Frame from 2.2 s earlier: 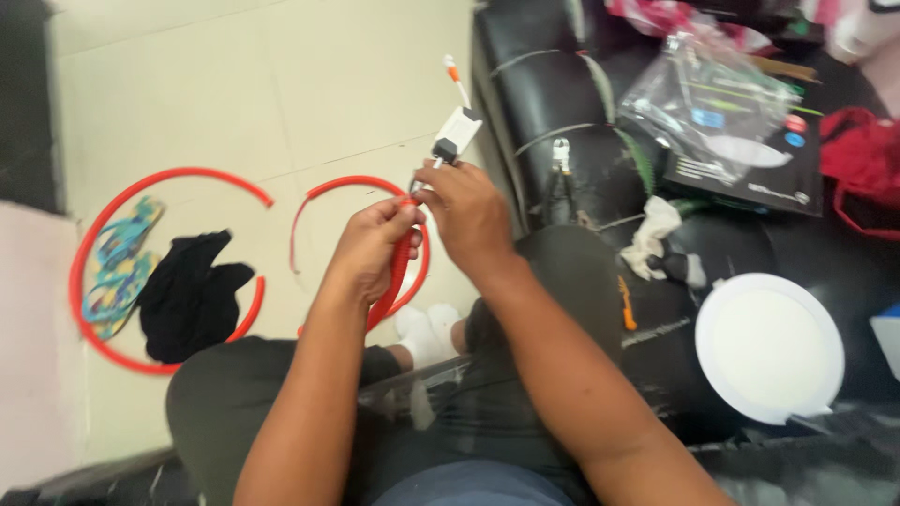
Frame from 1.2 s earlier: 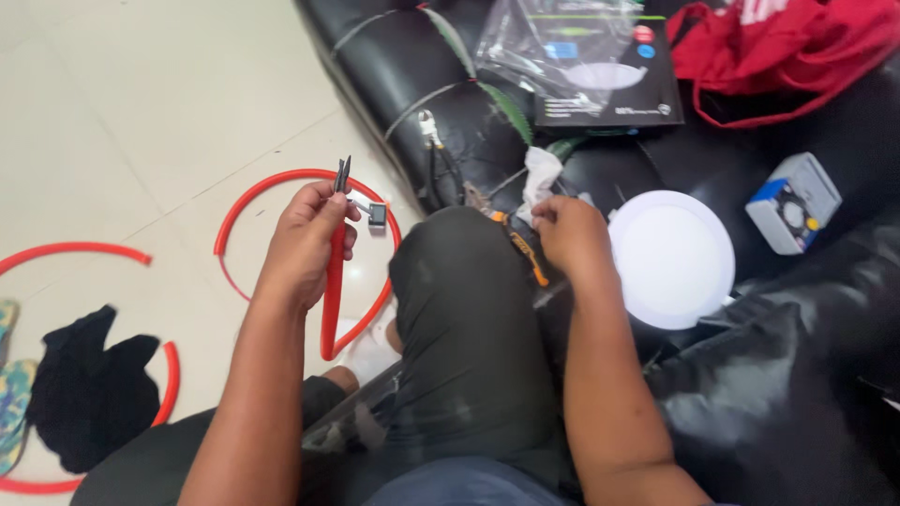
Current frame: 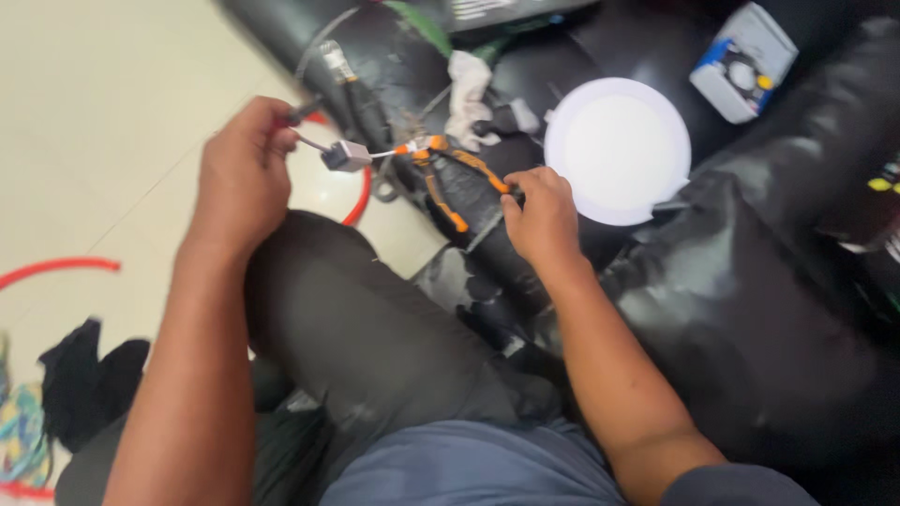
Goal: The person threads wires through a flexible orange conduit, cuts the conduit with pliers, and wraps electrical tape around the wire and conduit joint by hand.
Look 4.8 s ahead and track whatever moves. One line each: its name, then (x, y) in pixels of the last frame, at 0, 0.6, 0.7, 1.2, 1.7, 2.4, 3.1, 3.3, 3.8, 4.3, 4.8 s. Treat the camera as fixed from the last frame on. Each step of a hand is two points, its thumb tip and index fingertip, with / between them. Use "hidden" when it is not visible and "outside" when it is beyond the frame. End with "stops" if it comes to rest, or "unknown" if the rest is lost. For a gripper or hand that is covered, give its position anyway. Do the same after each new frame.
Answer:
orange corrugated conduit with wires and attached LED driver: (360, 204) (245, 233) (231, 227) (207, 224) (133, 305) (159, 303) (156, 318) (156, 320) (143, 326) (102, 351) (120, 338)
black electrical tape roll: hidden hidden hidden (402, 203) (145, 141) (37, 142) (90, 144) (86, 152) (83, 152) (81, 133) (63, 179)
left hand: (285, 129)/(288, 113) (153, 209)/(141, 180) (137, 211)/(125, 187) (133, 197)/(132, 193) (35, 166)/(45, 181) (131, 237)/(98, 228) (50, 204)/(46, 181) (73, 210)/(74, 182) (49, 199)/(65, 182) (19, 208)/(39, 187) outside/(31, 198)
right hand: (504, 199)/(507, 181) (351, 198)/(355, 192) (371, 198)/(369, 193) (390, 237)/(398, 222) (174, 158)/(137, 91) (55, 145)/(33, 99) (82, 179)/(99, 168) (75, 177)/(103, 183) (80, 165)/(98, 174) (74, 144)/(71, 136) (76, 197)/(60, 154)

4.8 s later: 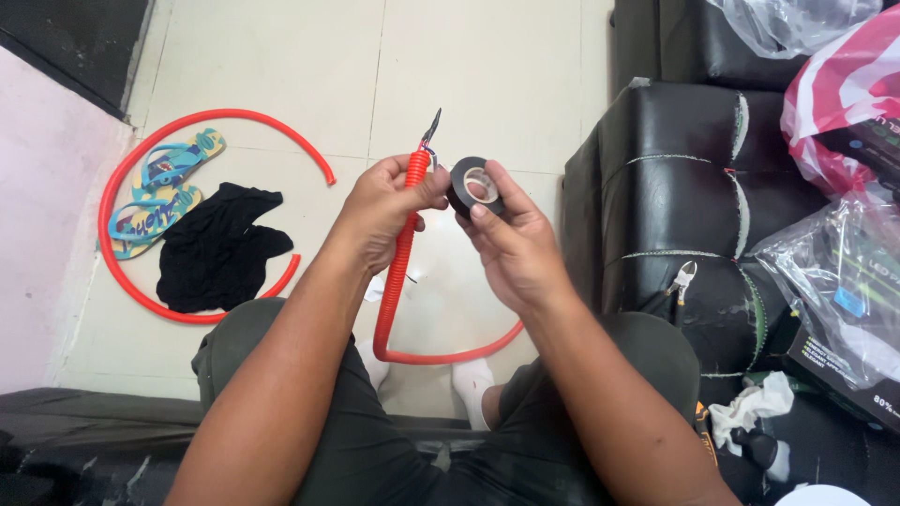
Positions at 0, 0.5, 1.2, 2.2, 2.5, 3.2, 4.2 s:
black electrical tape roll: (475, 187) (448, 213) (456, 221) (465, 242) (463, 243) (462, 241) (459, 251)
left hand: (437, 166)/(436, 173) (446, 195)/(423, 166) (462, 225)/(428, 173) (458, 211)/(436, 168) stops
right hand: (477, 211)/(486, 166) (443, 238)/(449, 234) (450, 239)/(450, 221) (468, 210)/(464, 213) (468, 212)/(464, 212) (471, 228)/(461, 213) (468, 217)/(470, 219)

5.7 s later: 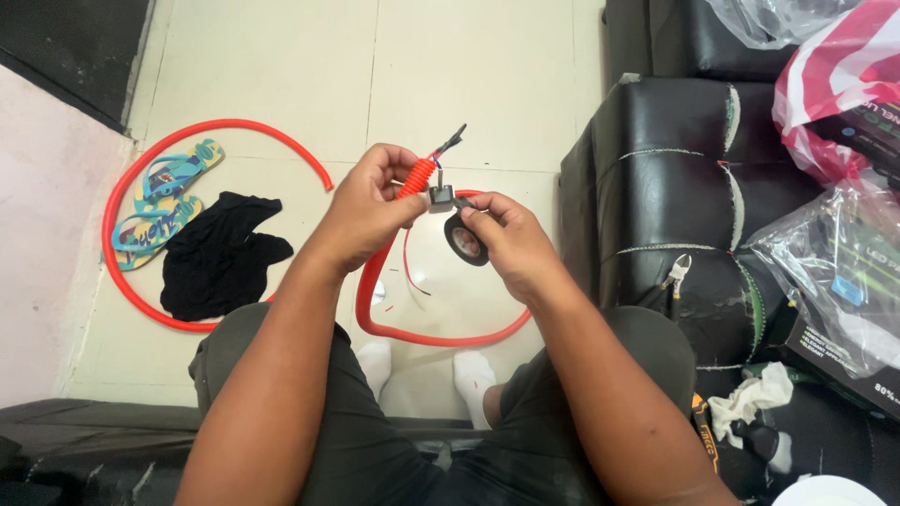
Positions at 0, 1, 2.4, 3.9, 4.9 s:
orange corrugated conduit with wires and attached LED driver: (366, 320) (402, 325) (404, 329) (400, 335) (411, 333)
left hand: (430, 198)/(418, 168) (439, 202)/(438, 194) (446, 212)/(449, 204) (450, 209)/(449, 213) (439, 205)/(437, 205)

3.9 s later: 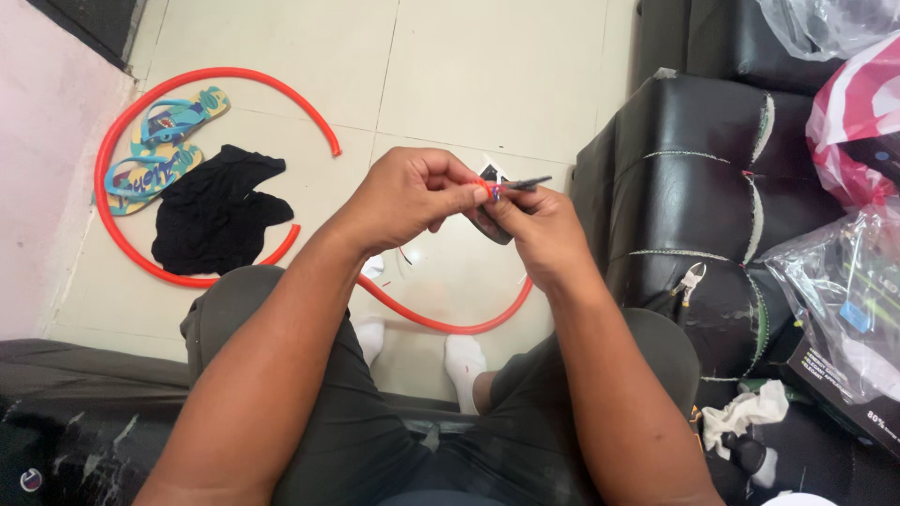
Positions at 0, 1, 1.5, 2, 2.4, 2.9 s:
black electrical tape roll: (489, 222) (474, 221) (467, 218) (462, 216) (468, 216) (467, 221)
left hand: (483, 193)/(479, 197) (469, 188)/(465, 188) (470, 189)/(464, 190) (470, 183)/(469, 186) (469, 185)/(468, 188) (465, 194)/(461, 192)
right hand: (489, 194)/(479, 193) (480, 200)/(492, 188) (477, 212)/(479, 185) (468, 221)/(484, 185) (457, 228)/(481, 187) (499, 184)/(486, 188)

